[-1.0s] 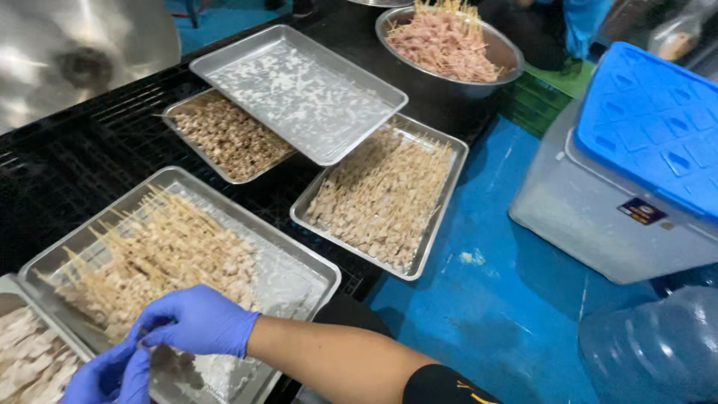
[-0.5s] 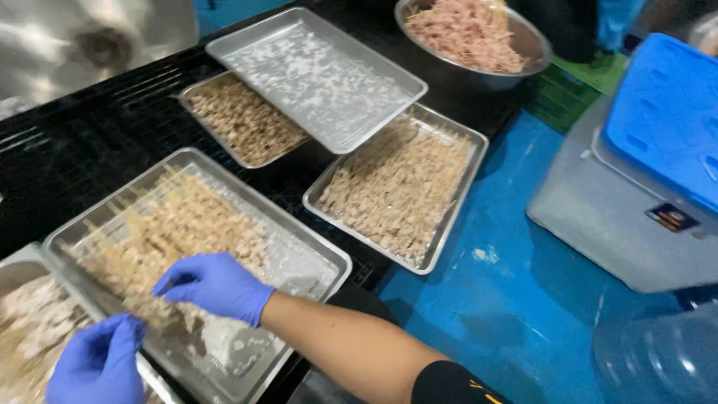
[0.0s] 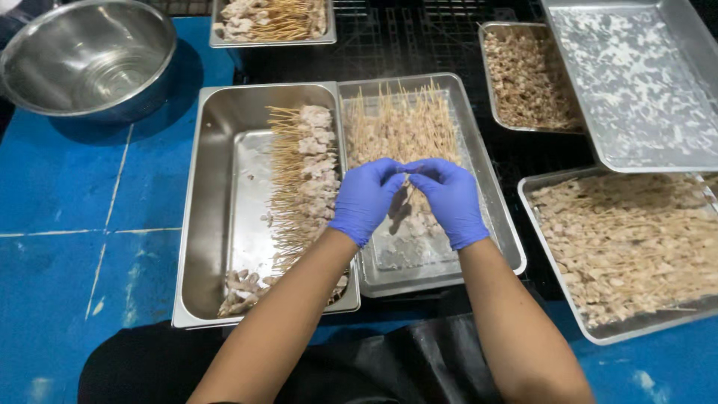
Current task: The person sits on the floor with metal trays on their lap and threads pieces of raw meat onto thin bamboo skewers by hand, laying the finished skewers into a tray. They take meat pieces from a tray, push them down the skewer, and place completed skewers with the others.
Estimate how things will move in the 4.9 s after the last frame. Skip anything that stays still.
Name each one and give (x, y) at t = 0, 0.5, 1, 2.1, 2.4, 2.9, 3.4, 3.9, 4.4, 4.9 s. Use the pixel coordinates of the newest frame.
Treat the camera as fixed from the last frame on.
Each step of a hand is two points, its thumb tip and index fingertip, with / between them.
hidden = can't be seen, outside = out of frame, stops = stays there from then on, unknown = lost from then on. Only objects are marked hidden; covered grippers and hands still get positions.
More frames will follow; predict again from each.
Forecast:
bamboo meat skewer: (404, 204) (425, 185) (420, 193) (345, 246) (382, 216) (386, 209) (312, 208) (294, 238) hidden hidden
bamboo meat skewer: (397, 206) (354, 190) (307, 234) hidden hidden hidden hidden hidden hidden hidden
bamboo meat skewer: hidden hidden hidden (338, 249) (309, 219) (306, 222) (310, 230) hidden hidden hidden
left hand: (403, 178)/(399, 169) (334, 186)/(337, 179) (279, 233)/(281, 227) (336, 239)/(339, 224) (287, 217)/(290, 211) (284, 222)/(284, 216) (284, 227)/(290, 225) (279, 231)/(275, 220) (256, 243)/(251, 227) (261, 228)/(256, 216)
right hand: (413, 179)/(411, 171) (450, 163)/(451, 153) (442, 167)/(444, 158) (350, 240)/(326, 226) (397, 196)/(393, 174) (409, 187)/(408, 167) (329, 182)/(323, 170) (279, 212)/(268, 211) (400, 162)/(405, 157) (414, 188)/(422, 185)

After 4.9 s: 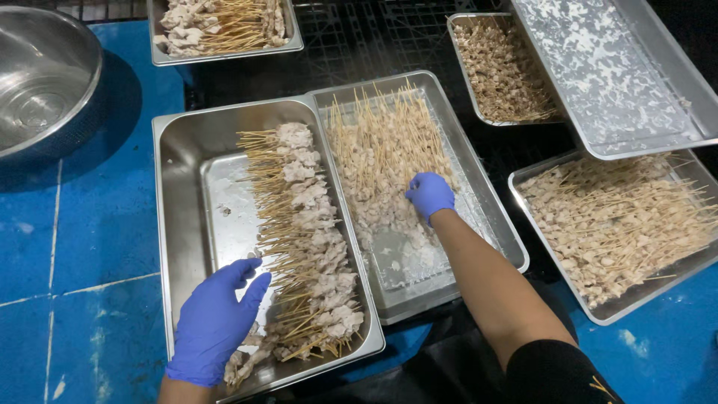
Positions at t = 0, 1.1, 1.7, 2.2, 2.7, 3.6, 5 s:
bamboo meat skewer: hidden (408, 268) (396, 249) (301, 131) hidden hidden hidden
bamboo meat skewer: hidden (411, 263) (400, 246) (434, 187) (423, 189) (424, 186) (435, 178)
bamboo meat skewer: hidden hidden hidden hidden hidden (418, 186) (307, 130)
left hand: (266, 278)/(255, 262) (366, 296)/(365, 274) (391, 240)/(387, 217) (257, 114)/(253, 107) (262, 148)/(257, 146) (434, 190)/(435, 166) (300, 116)/(290, 109)
right hand: (407, 195)/(414, 190) (416, 249)/(401, 239) (410, 237)/(402, 227) (468, 175)/(467, 166) (438, 181)/(437, 173) (436, 186)/(435, 174) (451, 166)/(477, 132)

